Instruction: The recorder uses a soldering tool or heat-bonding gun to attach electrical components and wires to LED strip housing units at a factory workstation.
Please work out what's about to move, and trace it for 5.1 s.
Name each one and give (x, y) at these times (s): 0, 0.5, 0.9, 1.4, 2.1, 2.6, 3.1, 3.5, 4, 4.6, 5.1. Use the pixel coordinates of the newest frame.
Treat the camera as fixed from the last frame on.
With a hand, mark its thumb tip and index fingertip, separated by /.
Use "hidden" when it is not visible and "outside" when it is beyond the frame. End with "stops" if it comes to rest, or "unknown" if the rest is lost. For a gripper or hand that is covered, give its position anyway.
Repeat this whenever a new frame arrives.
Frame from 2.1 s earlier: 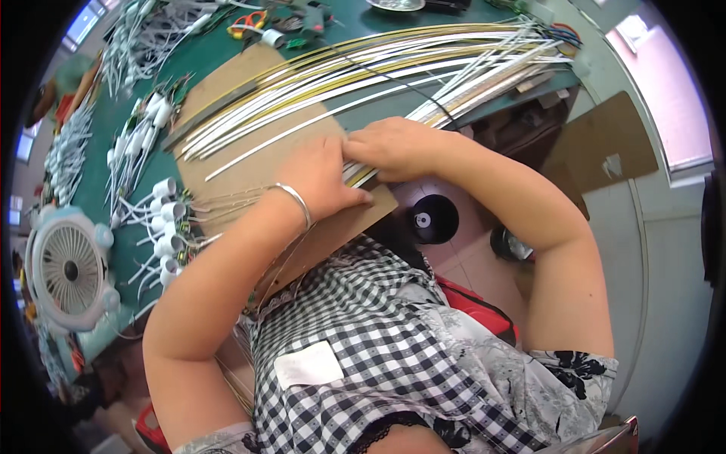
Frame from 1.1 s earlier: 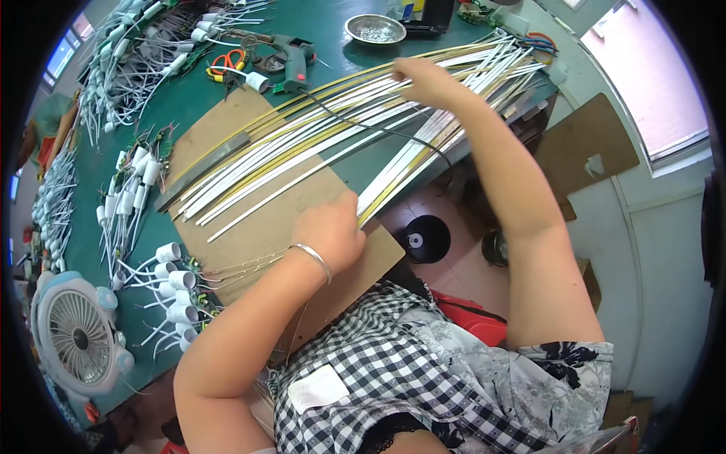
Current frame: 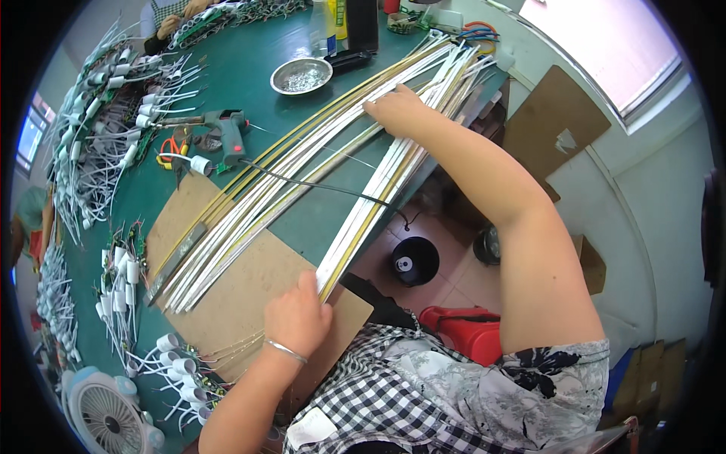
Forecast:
pile of loose yellow and white LED strips: (284, 165) (283, 165) (284, 161) (281, 154) (287, 159) (287, 159) (287, 159) (287, 159) (299, 151) (300, 159) (291, 162)
right hand: (384, 116)/(377, 114) (366, 107)/(363, 107) (435, 105)/(405, 91) (407, 90)/(401, 84) (436, 128)/(410, 115) (436, 120)/(422, 113) (445, 109)/(411, 86) (417, 61)/(421, 59) (425, 58)/(430, 62) (407, 61)/(419, 65) (412, 59)/(416, 60)

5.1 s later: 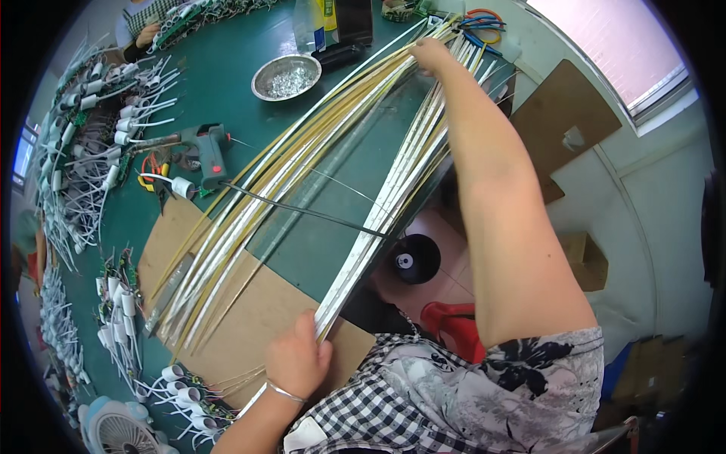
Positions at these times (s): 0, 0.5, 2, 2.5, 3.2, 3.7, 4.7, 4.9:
bundle of wired white LED strips: (388, 204) (392, 203) (386, 202) (407, 179) (385, 172) (321, 140) (371, 209) (370, 228)
pile of loose yellow and white LED strips: (284, 176) (283, 173) (241, 206) stops
green soldering gun: (210, 148) (210, 148) (210, 148) (209, 103) (601, 132) (524, 237) (225, 121) (202, 83)
left hand: (326, 342)/(314, 315) (321, 342)/(312, 313) (322, 320)/(309, 297) (329, 310)/(321, 291) (306, 310)/(299, 295) (276, 331)/(267, 315) (304, 356)/(292, 337) (305, 375)/(290, 351)
right hand: (416, 50)/(421, 51) (416, 63)/(425, 57) (332, 80)/(327, 76) (207, 133)/(238, 104) (564, 127)/(571, 125) (498, 256)/(507, 231) (219, 130)/(228, 130) (199, 130)/(212, 108)

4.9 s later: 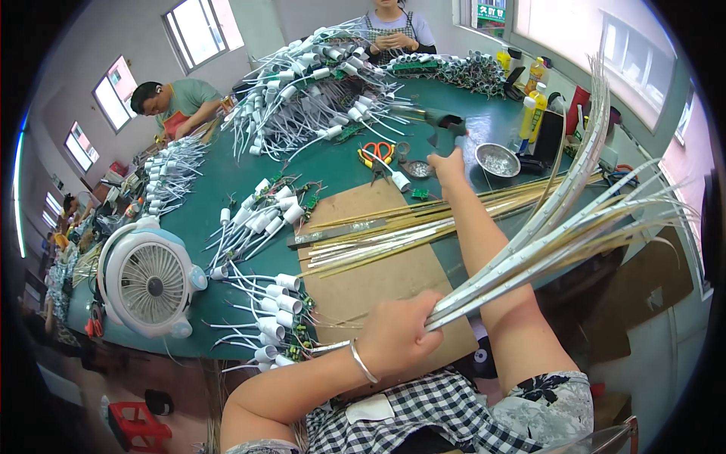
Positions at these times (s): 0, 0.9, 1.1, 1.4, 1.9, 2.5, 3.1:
bundle of wired white LED strips: (533, 247) (536, 265) (535, 267) (540, 254) (525, 250) (514, 227) (523, 222)
green soldering gun: (447, 129) (441, 126) (438, 127) (463, 148) (443, 177) (443, 186) (443, 186)
left hand: (433, 330)/(435, 308) (436, 342)/(444, 311) (435, 343)/(446, 311) (435, 337)/(445, 309) (434, 327)/(438, 304) (419, 312)/(424, 294) (424, 303)/(428, 279)
right hand: (423, 155)/(436, 148) (416, 143)/(440, 141) (413, 139)/(435, 139) (443, 156)/(449, 159) (440, 176)/(438, 188) (593, 268)/(560, 215) (582, 166)/(561, 159)

